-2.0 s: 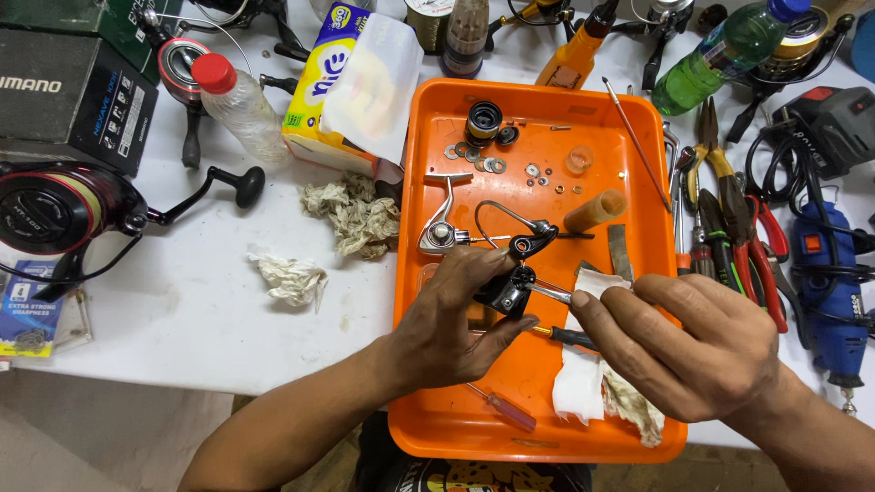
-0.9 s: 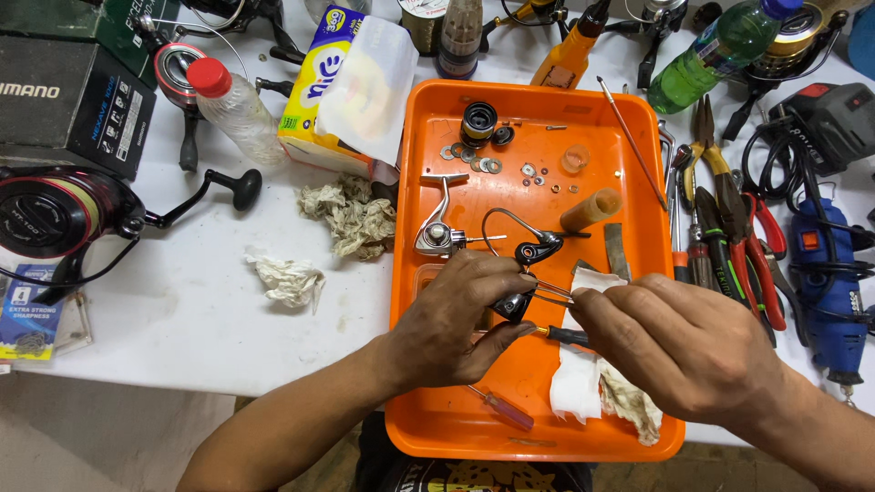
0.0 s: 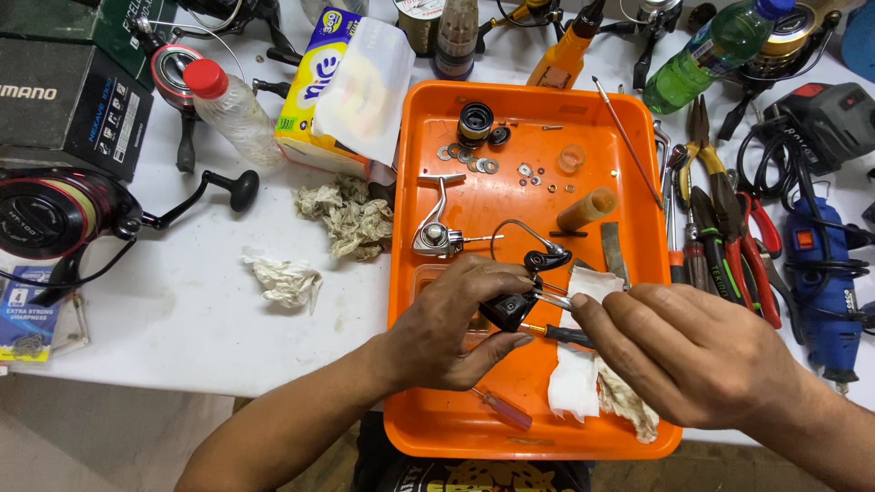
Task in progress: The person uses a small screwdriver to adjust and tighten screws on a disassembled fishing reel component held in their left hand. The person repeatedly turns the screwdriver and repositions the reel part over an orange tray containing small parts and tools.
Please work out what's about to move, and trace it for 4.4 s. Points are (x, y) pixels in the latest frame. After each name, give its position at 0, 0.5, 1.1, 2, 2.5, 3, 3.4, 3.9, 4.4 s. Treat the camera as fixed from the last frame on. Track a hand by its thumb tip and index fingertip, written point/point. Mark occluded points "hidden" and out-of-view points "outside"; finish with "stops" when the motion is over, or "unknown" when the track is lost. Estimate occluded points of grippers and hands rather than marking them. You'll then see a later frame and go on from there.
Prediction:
black fishing reel rotor: (506, 309) (508, 311) (513, 310) (518, 312) (516, 312) (479, 322) (468, 323) stops
metal tweezers: (561, 299) (562, 312) (569, 313) (576, 311) (572, 317) (530, 333) (513, 339) (510, 338) (502, 340)
wire bail with black arm: (525, 234) (528, 238) (526, 233) (530, 237) (535, 241) (521, 264) (528, 282) (527, 280) (523, 275)
left hand: (525, 337)/(524, 285) (525, 344)/(527, 287) (532, 339)/(526, 293) (532, 346)/(526, 301) (523, 336)/(518, 304) (491, 328)/(491, 301) (478, 324)/(479, 303) (473, 326)/(476, 304) (472, 322)/(469, 308)
right hand: (599, 326)/(584, 300) (601, 342)/(586, 313) (581, 329)/(587, 304) (595, 323)/(597, 312) (586, 336)/(589, 320) (547, 353)/(550, 335) (527, 359)/(533, 344) (520, 356)/(528, 338) (513, 356)/(522, 342)

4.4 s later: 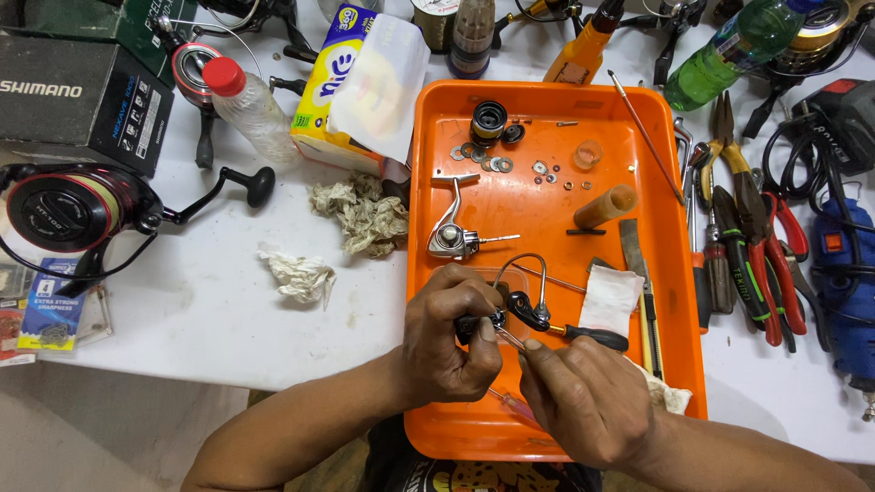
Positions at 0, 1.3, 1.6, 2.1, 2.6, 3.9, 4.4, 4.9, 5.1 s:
black fishing reel rotor: (474, 327) (482, 308) (500, 314) (499, 308) (502, 312) (503, 338) stops
metal tweezers: (515, 342) (572, 348) (545, 360) stops
wire bail with black arm: (537, 276) (534, 258) (552, 265) (549, 287) (555, 303) (538, 314) stops
left hand: (484, 322)/(482, 308) (495, 320)/(484, 293) (524, 323)/(508, 292) (528, 318)/(511, 277) (528, 324)/(511, 282) (512, 344)/(514, 310) (514, 343)/(516, 317) (515, 342)/(513, 311) (517, 342)/(512, 310)
right hand: (525, 357)/(535, 343) (578, 359)/(581, 343) (576, 345)/(593, 316) (546, 296)/(549, 280) (547, 317)/(564, 299) (544, 338)/(547, 312) (544, 340)/(548, 315) (531, 342)/(543, 312) (532, 340)/(545, 310)

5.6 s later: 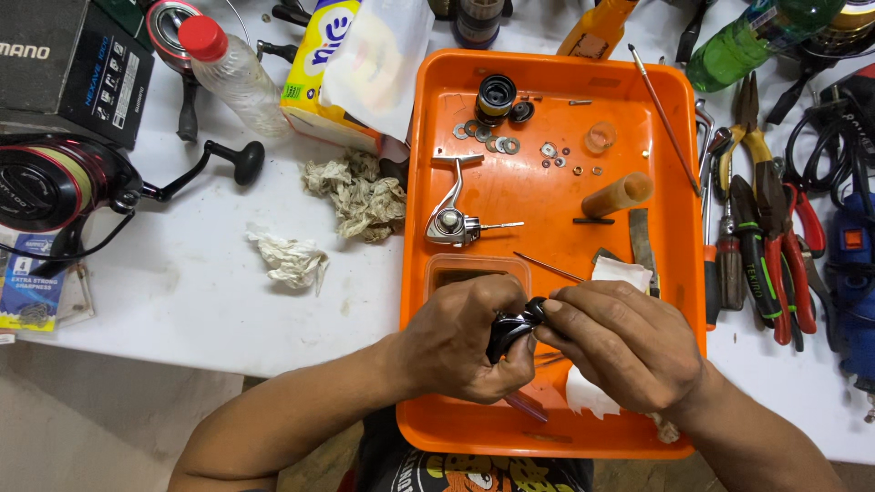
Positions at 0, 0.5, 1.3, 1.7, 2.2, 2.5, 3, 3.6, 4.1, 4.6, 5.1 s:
wire bail with black arm: (539, 310) (542, 316) (543, 321) (542, 324) (540, 324) (540, 323) (541, 322) (537, 316) (551, 324) stops
right hand: (542, 334)/(556, 306) (540, 343)/(559, 316) (542, 350)/(561, 326) (543, 353)/(559, 328) (540, 353)/(556, 326) (541, 353)/(556, 325) (538, 353)/(556, 325) (536, 349)/(551, 314) (534, 343)/(547, 306) (532, 345)/(543, 300) (531, 351)/(540, 306)

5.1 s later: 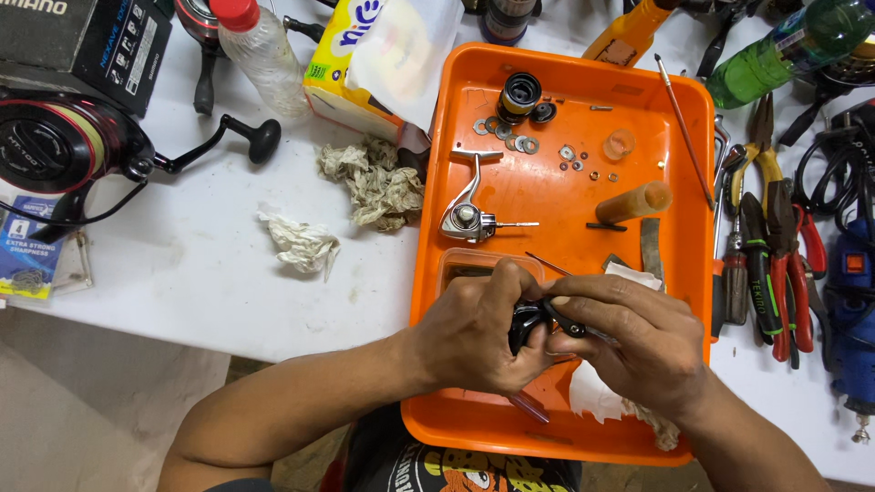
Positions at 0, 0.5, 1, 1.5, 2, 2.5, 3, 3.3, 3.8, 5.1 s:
black fishing reel rotor: (525, 324) (527, 324) (525, 319) (522, 316) (520, 321) (522, 324) (523, 335) (524, 341) (525, 339) (525, 282)
wire bail with black arm: (570, 324) (571, 319) (571, 310) (570, 308) (570, 306) (568, 308) (581, 327) (574, 337) (579, 333) (565, 328)
left hand: (543, 326)/(529, 290) (542, 326)/(527, 298) (543, 323)/(529, 288) (539, 320)/(523, 286) (542, 322)/(529, 291) (545, 325)/(532, 296) (544, 344)/(529, 299) (544, 349)/(532, 308) (546, 348)/(538, 306) (547, 299)/(539, 257)
right hand: (550, 350)/(561, 305) (549, 344)/(568, 304) (558, 336)/(566, 297) (561, 330)/(561, 296) (559, 317)/(551, 295) (557, 318)/(546, 298) (562, 344)/(563, 315) (566, 353)/(568, 319) (570, 344)/(577, 316) (599, 273)/(586, 258)

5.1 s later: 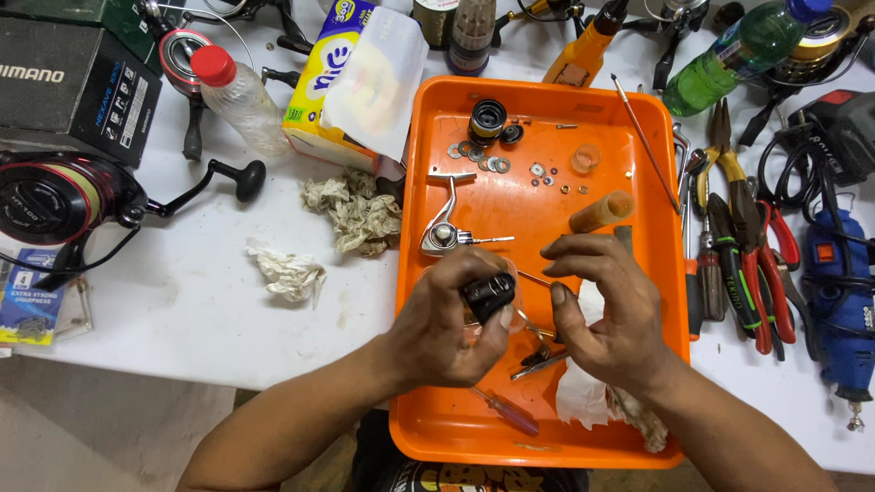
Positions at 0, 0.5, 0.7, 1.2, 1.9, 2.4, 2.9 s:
black fishing reel rotor: (488, 294) (470, 268) (471, 271) (472, 275) (533, 310) (563, 301) (590, 293)
wire bail with black arm: (532, 335) (523, 315) (538, 305) (617, 292) (661, 268) (680, 282) (665, 326)
left hand: (511, 308)/(497, 269) (489, 283)/(469, 246) (490, 287)/(471, 248) (490, 289)/(470, 249) (564, 323)/(562, 300) (578, 271)/(583, 273) (614, 302)/(626, 271)
right hand: (559, 280)/(546, 267) (532, 331)/(559, 338) (553, 321)/(573, 340) (651, 295)/(636, 296) (676, 275)/(684, 282) (697, 293)/(695, 287) (675, 294)/(655, 296)

